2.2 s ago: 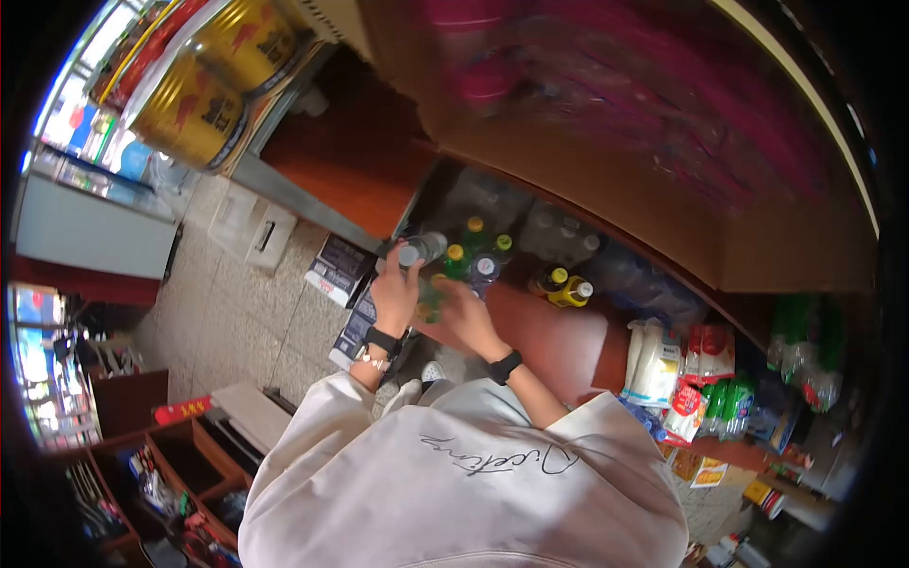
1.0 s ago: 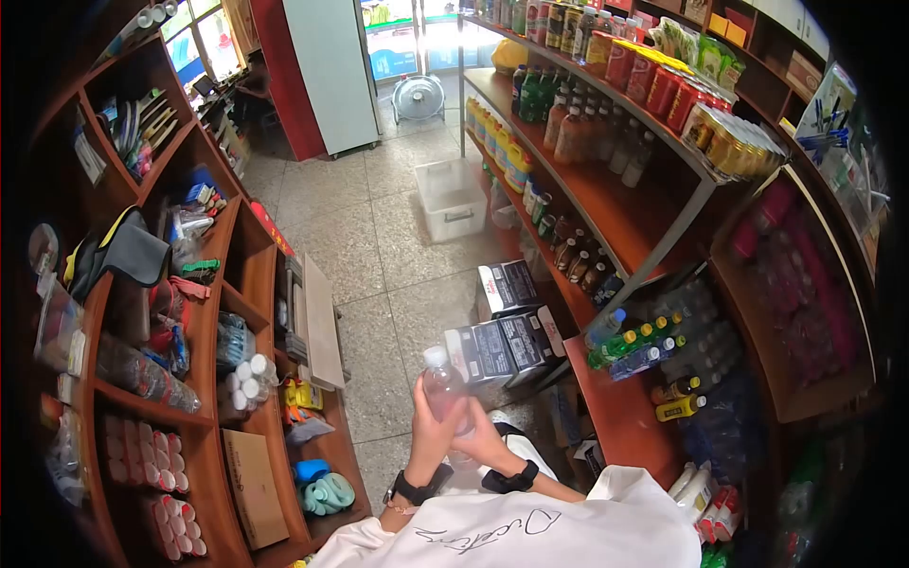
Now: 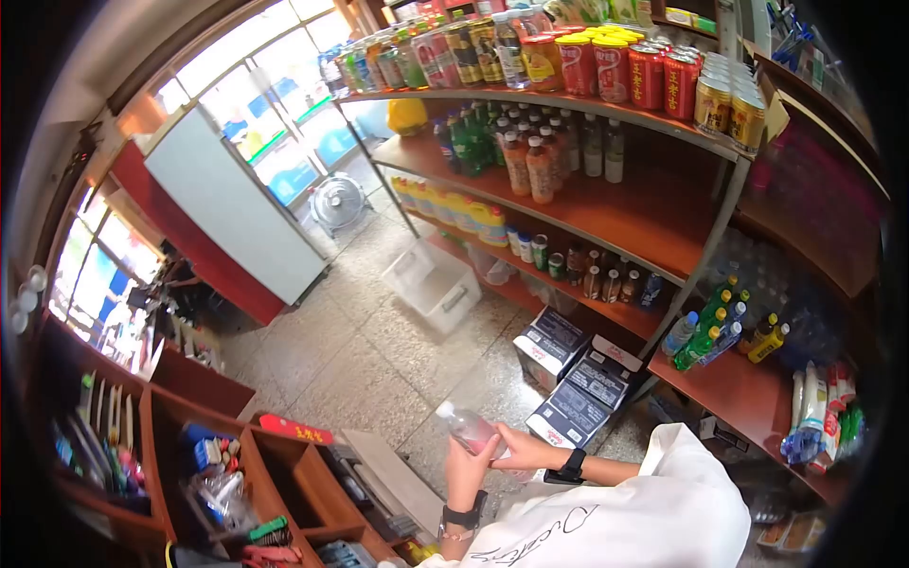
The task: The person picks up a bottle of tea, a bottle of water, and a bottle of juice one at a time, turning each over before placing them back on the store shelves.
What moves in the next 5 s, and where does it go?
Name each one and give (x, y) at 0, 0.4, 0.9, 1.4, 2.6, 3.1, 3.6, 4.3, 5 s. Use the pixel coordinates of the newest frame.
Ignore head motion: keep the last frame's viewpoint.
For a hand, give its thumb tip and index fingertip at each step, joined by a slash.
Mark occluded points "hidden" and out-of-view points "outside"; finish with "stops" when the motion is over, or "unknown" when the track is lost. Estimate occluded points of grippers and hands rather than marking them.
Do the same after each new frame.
pale pink drink bottle with white cap: (473, 430) (478, 372) (437, 278) (508, 257) (585, 166) stops
left hand: (498, 438)/(466, 429) (490, 374)/(468, 366) (433, 275)/(424, 262) (482, 251)/(486, 222) (564, 207)/(570, 202) (486, 342)/(486, 343) (452, 362)/(452, 367) (521, 409)/(514, 405) (691, 561)/(694, 561)
right hand: (488, 466)/(486, 429) (476, 399)/(488, 370) (423, 292)/(441, 269) (482, 248)/(509, 234) (576, 146)/(579, 144) (558, 301)/(559, 296) (515, 432)/(516, 435) (557, 528)/(560, 527) (616, 542)/(613, 541)

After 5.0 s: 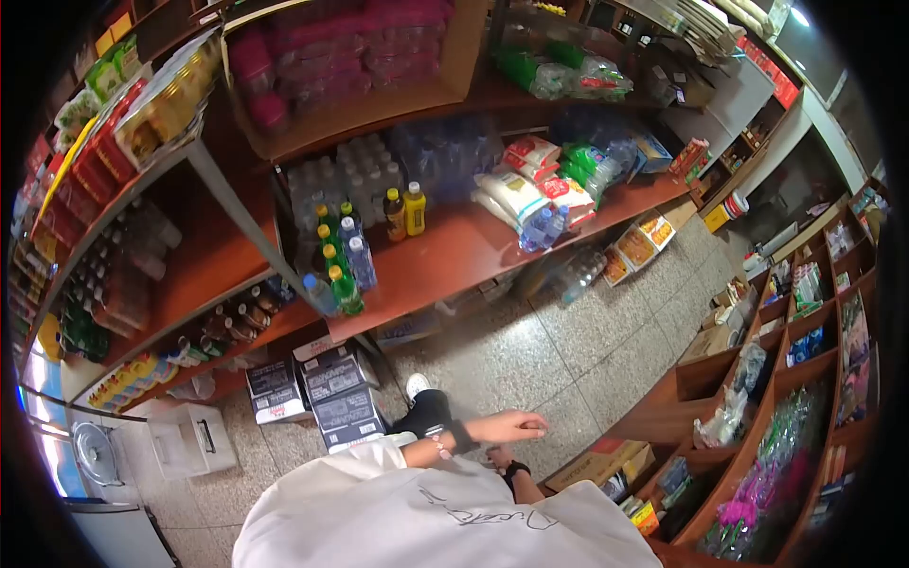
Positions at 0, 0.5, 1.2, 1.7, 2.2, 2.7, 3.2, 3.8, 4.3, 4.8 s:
purple drink bottle with white cap: (361, 264) (361, 264) (378, 252) (415, 308) (441, 449) (437, 526) (286, 551) (202, 497) (156, 446) (126, 394)
left hand: (536, 433)/(543, 424) (379, 271)/(369, 263) (378, 240)/(362, 243) (398, 287)/(385, 308) (419, 473)/(404, 467) (416, 557)/(409, 554) outside (227, 520)/(217, 516) (167, 479)/(156, 466) (137, 411)/(129, 402)
right hand: (495, 443)/(493, 445) (439, 293)/(439, 289) (374, 250)/(365, 235) (430, 310)/(402, 307) (468, 454)/(443, 457) (465, 529)/(435, 528) outside/(280, 564) (200, 520)/(200, 496) (158, 475)/(158, 448) (123, 416)/(124, 385)

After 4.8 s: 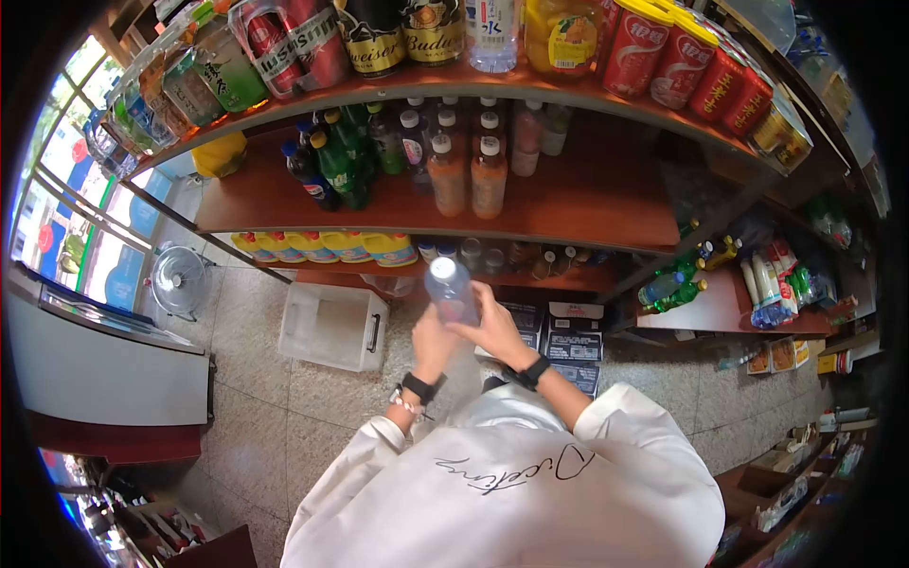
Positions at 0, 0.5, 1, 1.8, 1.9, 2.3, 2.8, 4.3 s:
purple drink bottle with white cap: (452, 293) (404, 189) (411, 171) stops
left hand: (466, 323)/(449, 304) (429, 210)/(407, 199) (428, 199)/(414, 182) (441, 400)/(439, 393) (452, 406)/(446, 398) (575, 466)/(571, 459) (580, 441)/(574, 435) (688, 289)/(681, 276)
right hand: (452, 325)/(473, 284) (418, 245)/(434, 205) (403, 236)/(432, 202) (536, 474)/(532, 474) (538, 479)/(534, 477) (568, 537)/(566, 534) (585, 526)/(577, 524) (729, 324)/(725, 322)

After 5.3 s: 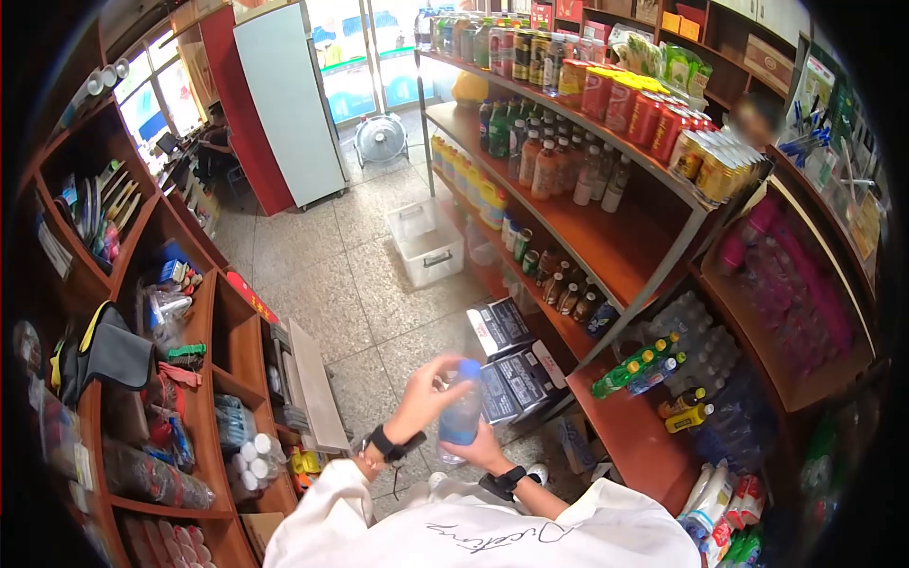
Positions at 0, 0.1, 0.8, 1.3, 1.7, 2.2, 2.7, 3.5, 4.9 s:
clear water bottle with blue cap and label: (460, 409) (447, 406) (413, 331) (419, 237) (410, 193) (427, 165) (485, 140) (502, 148) (512, 136)
left hand: (469, 389)/(461, 367) (438, 403)/(430, 377) (415, 341)/(407, 313) (422, 252)/(412, 228) (409, 206)/(410, 189) (421, 179)/(425, 162) (477, 148)/(480, 143) (493, 159)/(494, 151) (498, 153)/(504, 149)
right hand: (444, 444)/(456, 416) (428, 441)/(440, 414) (410, 328)/(421, 308) (405, 212)/(420, 209) (399, 172)/(412, 172) (420, 147)/(433, 146) (472, 147)/(487, 148) (483, 157)/(508, 151) (488, 157)/(512, 146)

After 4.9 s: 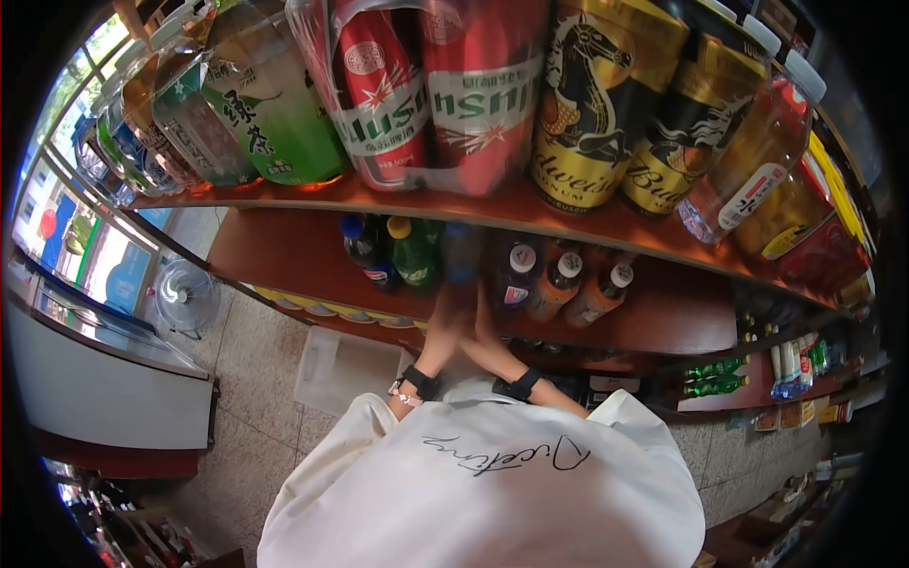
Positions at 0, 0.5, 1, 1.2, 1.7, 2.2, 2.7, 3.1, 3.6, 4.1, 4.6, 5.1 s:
left hand: (467, 310)/(451, 281) (462, 298)/(447, 272) (466, 299)/(454, 276) (466, 306)/(456, 275) (461, 416)/(466, 403) (396, 462)/(393, 458) (438, 485)/(433, 483) (550, 522)/(546, 518) (591, 526)/(585, 520) (650, 507)/(644, 502) (680, 478)/(676, 475) (783, 426)/(780, 421)
right hand: (457, 334)/(481, 280) (453, 325)/(478, 276) (447, 331)/(474, 281) (453, 338)/(471, 296) (503, 405)/(505, 387) (542, 508)/(548, 498) (514, 562)/(513, 562) outside outside outside (707, 514)/(702, 513) (793, 414)/(796, 408)

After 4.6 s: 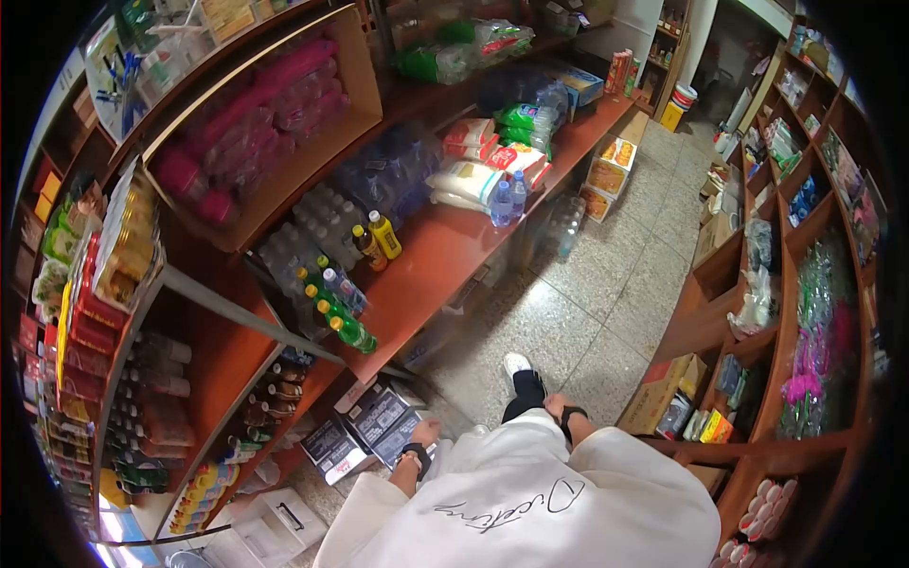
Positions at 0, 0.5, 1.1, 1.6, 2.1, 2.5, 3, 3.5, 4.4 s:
blue-tinted water bottle: (501, 203) (501, 203) (493, 221) (460, 312) (503, 485) (496, 531) outside outside (228, 562)
left hand: (440, 421)/(440, 420) (496, 257)/(493, 255) (492, 243)/(474, 228) (479, 299)/(443, 299) (530, 474)/(507, 491) (517, 528)/(492, 546) outside outside outside/(200, 566)
right hand: (545, 401)/(544, 402) (511, 224)/(512, 213) (492, 209)/(491, 200) (458, 294)/(441, 287) (517, 520)/(506, 524) outside/(509, 566) outside outside outside/(203, 561)

